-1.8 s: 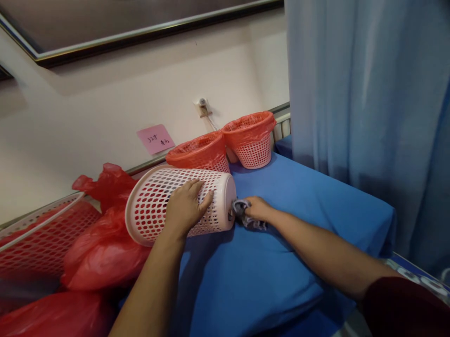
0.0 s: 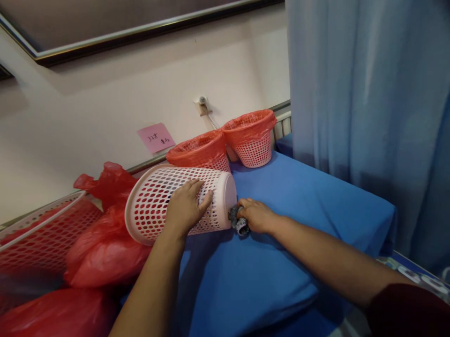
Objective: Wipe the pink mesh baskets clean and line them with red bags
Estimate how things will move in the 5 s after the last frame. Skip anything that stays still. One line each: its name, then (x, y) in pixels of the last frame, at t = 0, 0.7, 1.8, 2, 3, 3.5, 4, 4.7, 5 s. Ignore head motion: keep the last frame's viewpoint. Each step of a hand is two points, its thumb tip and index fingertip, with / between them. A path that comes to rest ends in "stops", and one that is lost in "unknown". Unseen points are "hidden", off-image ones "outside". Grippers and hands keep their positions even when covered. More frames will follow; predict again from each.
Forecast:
pink mesh basket: (179, 203) (179, 203) (177, 204) (178, 203) (186, 207) (212, 228) (194, 228) (230, 205) (225, 209)
grey cleaning cloth: (238, 219) (237, 217) (240, 203) (238, 187) (253, 198) (257, 195) (262, 192) (249, 222) (226, 242)
left hand: (211, 191)/(206, 183) (210, 192)/(206, 184) (210, 192)/(205, 184) (210, 193)/(204, 184) (147, 210)/(145, 208) (236, 287)/(239, 252) (246, 260)/(236, 238) (211, 265)/(201, 249) (227, 268)/(229, 255)
right hand: (246, 222)/(237, 223) (242, 224)/(236, 220) (244, 206)/(236, 198) (241, 195)/(233, 181) (254, 199)/(248, 192) unknown

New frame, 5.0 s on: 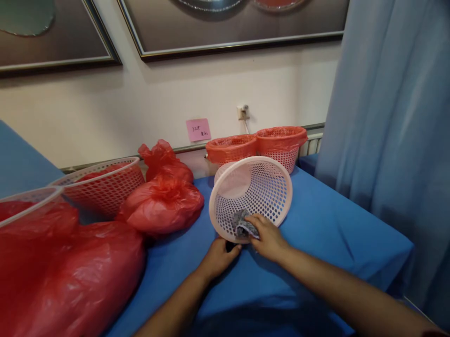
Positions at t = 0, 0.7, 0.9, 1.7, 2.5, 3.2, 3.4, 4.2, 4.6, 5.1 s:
pink mesh basket: (248, 198) (233, 197) (234, 197) (233, 196) stops
grey cleaning cloth: (243, 226) (231, 232) (239, 228) (253, 211) (238, 228) (236, 231) (257, 209) (250, 216) (253, 210) (248, 215)
left hand: (242, 245)/(244, 237) (224, 237)/(224, 240) (223, 235)/(223, 239) (218, 234)/(219, 245) (237, 245)/(241, 244) (237, 243)/(240, 249) (229, 239)/(232, 243) (231, 238)/(232, 241) (225, 237)/(226, 244) (230, 237)/(232, 240)
right hand: (253, 237)/(243, 219) (244, 247)/(228, 229) (252, 234)/(238, 229) (266, 220)/(253, 212) (254, 242)/(233, 230) (249, 241)/(233, 232) (269, 216)/(256, 210) (262, 224)/(248, 216) (263, 220)/(251, 210) (260, 222)/(246, 215)

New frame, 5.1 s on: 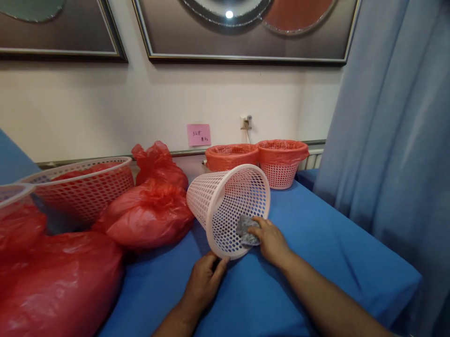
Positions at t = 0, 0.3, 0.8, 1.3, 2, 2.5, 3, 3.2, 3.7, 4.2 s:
grey cleaning cloth: (247, 230) (244, 237) (256, 223) (260, 217) (259, 219) (261, 216) (247, 230) (261, 216) (256, 219) (241, 237)
left hand: (228, 257)/(229, 260) (226, 256)/(227, 263) (224, 255)/(224, 265) (226, 255)/(224, 264) (223, 252)/(221, 265) (228, 255)/(226, 263) (223, 253)/(222, 264) (221, 252)/(221, 263) (225, 255)/(224, 264) (229, 257)/(228, 262)
right hand: (260, 239)/(245, 231) (255, 247)/(240, 236) (266, 237)/(253, 223) (273, 230)/(259, 217) (268, 234)/(257, 219) (271, 230)/(260, 215) (258, 242)/(246, 226) (270, 230)/(260, 215) (269, 230)/(256, 217) (253, 247)/(241, 231)

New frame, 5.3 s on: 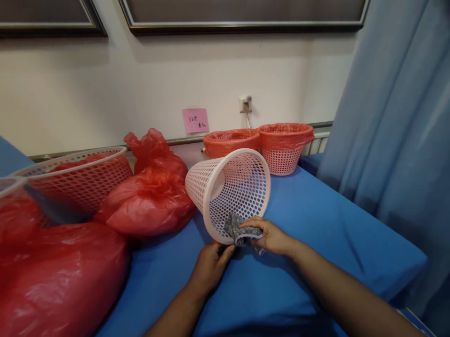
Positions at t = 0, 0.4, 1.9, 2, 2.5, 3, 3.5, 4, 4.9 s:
grey cleaning cloth: (240, 231) (265, 200) (240, 238) (241, 238) (244, 229) (253, 218) (264, 201) (269, 196) (249, 222)
left hand: (235, 246)/(235, 250) (223, 241)/(222, 250) (230, 241)/(230, 255) (229, 242)/(228, 255) (233, 244)/(233, 249) (224, 239)/(224, 250) (218, 239)/(217, 250) (223, 241)/(220, 247) (231, 243)/(231, 245)
right hand: (252, 244)/(237, 230) (274, 213)/(265, 200) (248, 253)/(234, 235) (249, 247)/(235, 231) (258, 236)/(242, 228) (265, 224)/(251, 215) (273, 213)/(265, 199) (276, 208)/(268, 196) (261, 228)/(248, 220)

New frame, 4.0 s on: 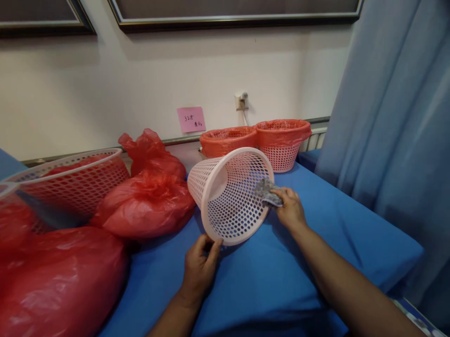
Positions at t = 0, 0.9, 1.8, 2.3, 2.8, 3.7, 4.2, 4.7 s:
grey cleaning cloth: (267, 194) (248, 220) (244, 219) (239, 232) (238, 231) (263, 192) (215, 227) (202, 235)
left hand: (221, 241)/(219, 247) (230, 242)/(230, 244) (227, 242)/(227, 249) (231, 244)/(231, 254) (235, 246)/(237, 249) (218, 239)/(219, 252) (217, 243)/(222, 248) (218, 242)/(218, 252)
right hand: (275, 205)/(266, 194) (260, 226)/(247, 218) (258, 225)/(246, 214) (248, 241)/(236, 230) (251, 239)/(237, 230) (272, 201)/(265, 190) (221, 232)/(207, 222) (208, 265)/(191, 269)

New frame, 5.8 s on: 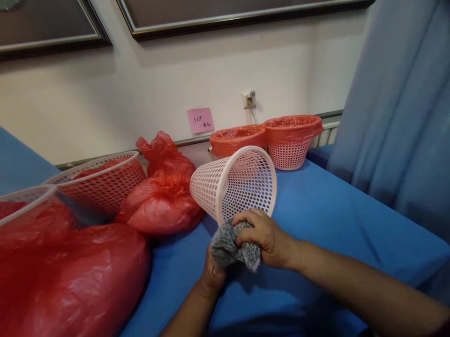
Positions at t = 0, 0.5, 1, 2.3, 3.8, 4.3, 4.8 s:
pink mesh basket: (235, 189) (234, 193) (226, 173) (256, 174) stops
grey cleaning cloth: (234, 246) (277, 195) (291, 211) (298, 236) stops
empty red plastic bag: hidden hidden hidden hidden (194, 250) (208, 262) (224, 277)
filled red plastic bag: (161, 203) (161, 203) (161, 203) (161, 203) (187, 196) (177, 204) (183, 212)
left hand: (227, 243)/(236, 245) (238, 241)/(240, 245) (202, 197)/(207, 208) (176, 241)/(168, 234) (203, 275)/(206, 273) unknown
right hand: (243, 252)/(235, 250) (289, 200)/(280, 192) (295, 208)/(289, 198) (199, 267)/(182, 264) (199, 220)/(199, 216) (193, 225)/(190, 235) (251, 242)/(247, 246)

